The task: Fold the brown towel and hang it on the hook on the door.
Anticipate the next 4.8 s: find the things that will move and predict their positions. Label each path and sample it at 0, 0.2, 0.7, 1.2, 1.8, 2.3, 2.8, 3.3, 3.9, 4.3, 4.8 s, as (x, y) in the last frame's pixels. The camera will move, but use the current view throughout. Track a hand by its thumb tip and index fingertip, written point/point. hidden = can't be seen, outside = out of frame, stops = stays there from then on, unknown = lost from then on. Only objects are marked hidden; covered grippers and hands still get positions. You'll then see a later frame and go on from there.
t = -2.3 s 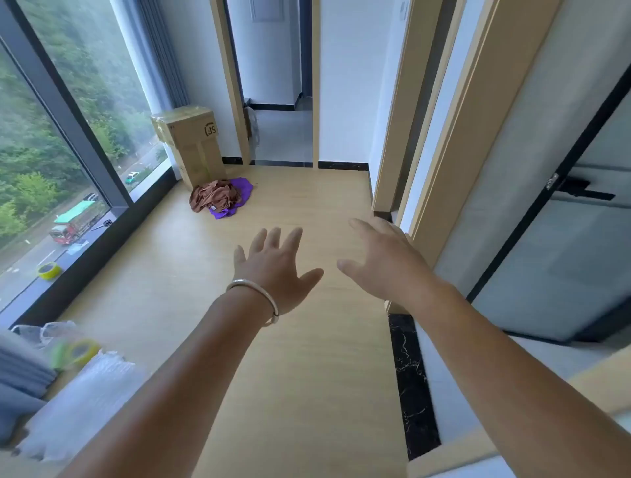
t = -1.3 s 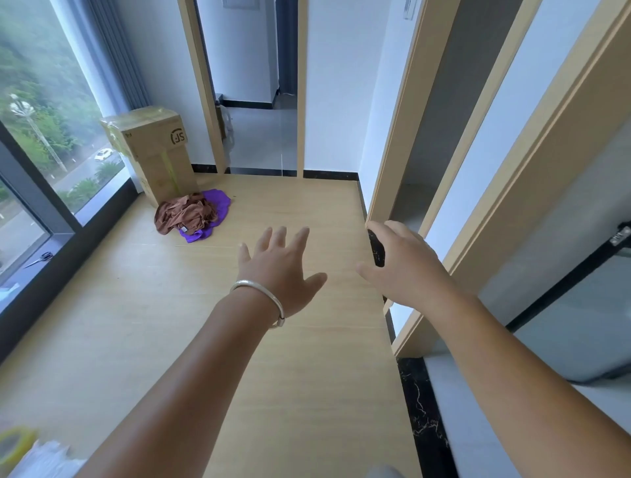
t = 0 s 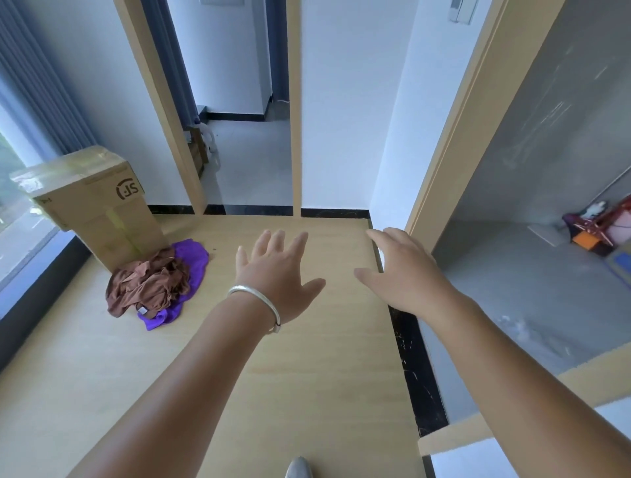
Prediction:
left hand: (322, 273)/(303, 225) (320, 234)/(304, 194) (345, 158)/(333, 140) (342, 126)/(333, 110) (285, 97)/(273, 85) (220, 107)/(200, 99) (175, 121)/(150, 119) (118, 161)/(91, 167) (117, 218)/(94, 225) (149, 254)/(136, 262) (144, 276)/(133, 282)
right hand: (356, 265)/(368, 229) (345, 231)/(358, 202) (366, 158)/(372, 141) (357, 123)/(362, 109) (295, 95)/(296, 86) (225, 98)/(218, 91) (177, 111)/(161, 107) (121, 147)/(103, 146) (122, 204)/(106, 206) (148, 239)/(135, 243) (146, 268)/(132, 273)

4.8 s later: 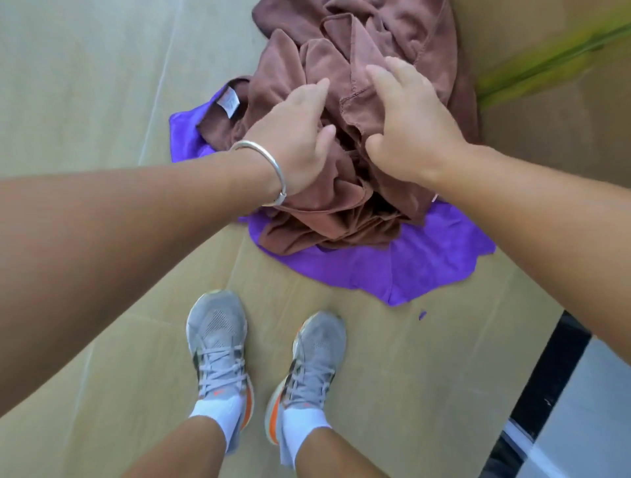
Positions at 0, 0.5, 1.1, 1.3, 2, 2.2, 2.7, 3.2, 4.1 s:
brown towel: (355, 84) (370, 108) outside hidden hidden outside outside (29, 317) outside
left hand: (331, 126)/(320, 74) (365, 131)/(354, 131) unknown
right hand: (375, 136)/(374, 68) (406, 117)/(407, 106) unknown

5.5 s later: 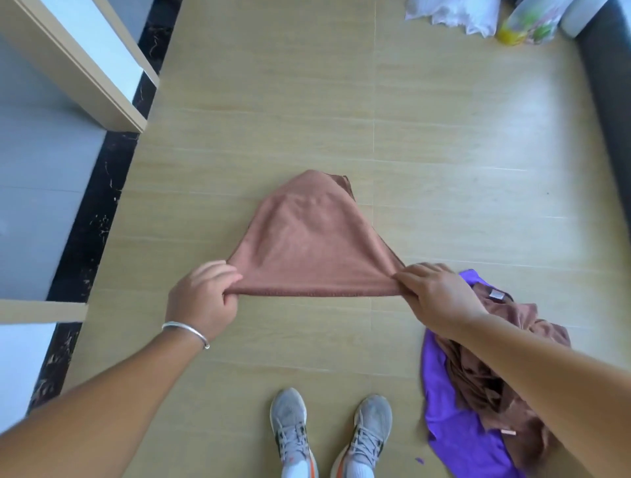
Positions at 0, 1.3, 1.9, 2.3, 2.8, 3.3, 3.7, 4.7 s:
brown towel: (314, 239) (320, 283) (320, 283) (320, 250) (318, 286) (322, 283) hidden hidden
left hand: (225, 291)/(239, 280) (301, 287)/(300, 271) (303, 293)/(298, 273) (288, 290)/(293, 274) (263, 315)/(282, 297) (223, 275)/(244, 262) unknown
right hand: (403, 294)/(398, 281) (338, 280)/(333, 266) (343, 297)/(341, 275) (347, 292)/(346, 275) (366, 312)/(357, 307) (424, 271)/(403, 261) unknown

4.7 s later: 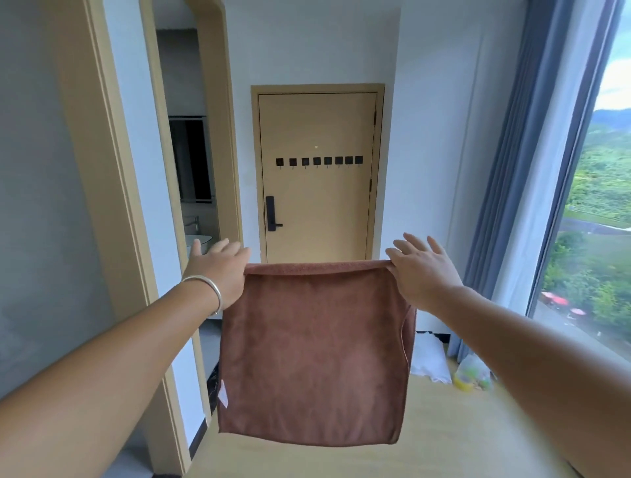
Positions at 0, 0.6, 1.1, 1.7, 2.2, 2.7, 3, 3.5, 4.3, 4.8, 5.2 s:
brown towel: (315, 353) (332, 266) (307, 252) (282, 224) (285, 219) (287, 206) (283, 203) (272, 194) (276, 184) stops
left hand: (231, 263)/(245, 247) (264, 232)/(272, 238) (259, 215)/(265, 217) (249, 208)/(251, 212) (256, 197)/(258, 201) (263, 191)/(264, 195) (261, 188)/(262, 191) (254, 186)/(257, 185) (260, 175)/(266, 175) (270, 165)/(270, 165) (270, 172)/(271, 167)
right hand: (389, 260)/(386, 252) (372, 221)/(367, 215) (342, 206)/(340, 203) (312, 200)/(312, 198) (309, 192)/(308, 190) (309, 189)/(308, 188) (303, 183)/(303, 181) (292, 180)/(292, 180) (291, 173)/(288, 174) (287, 165)/(285, 162) (285, 172)/(284, 168)

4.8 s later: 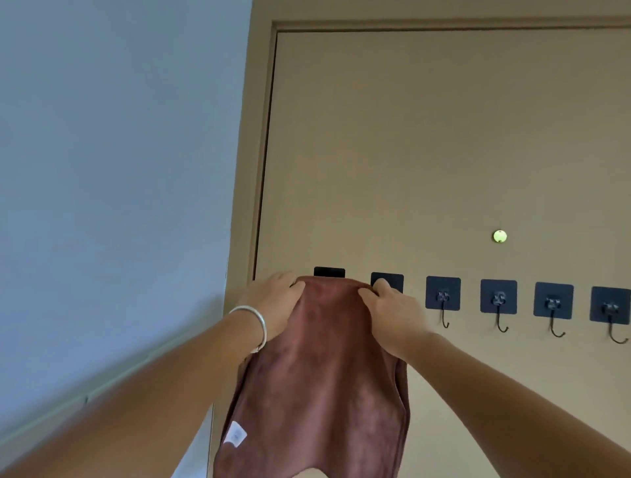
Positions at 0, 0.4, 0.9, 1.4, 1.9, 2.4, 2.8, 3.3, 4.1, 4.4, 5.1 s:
brown towel: (320, 379) (319, 382) (317, 394) (313, 370) hidden hidden hidden hidden hidden hidden hidden
left hand: (290, 298)/(293, 296) (286, 323)/(295, 299) (296, 379)/(312, 368) (379, 354)/(403, 344) outside unknown
right hand: (376, 309)/(362, 291) (353, 329)/(349, 307) (339, 373)/(334, 335) (422, 389)/(418, 364) outside unknown

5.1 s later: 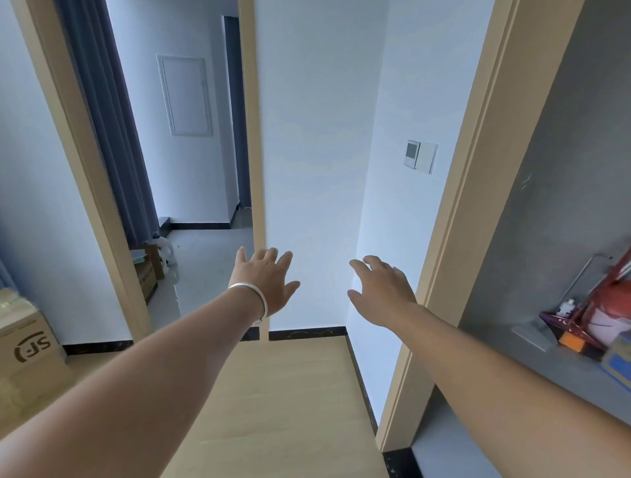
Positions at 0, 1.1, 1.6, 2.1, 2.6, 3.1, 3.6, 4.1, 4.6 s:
left hand: (298, 278)/(288, 251) (208, 226)/(199, 215) (127, 255)/(108, 251) (63, 329)/(38, 338) (6, 429)/outside outside outside outside outside
right hand: (351, 287)/(353, 260) (250, 223)/(249, 214) (170, 235)/(163, 227) (112, 288)/(100, 283) (54, 367)/(41, 365) (38, 436)/(34, 434) outside outside outside

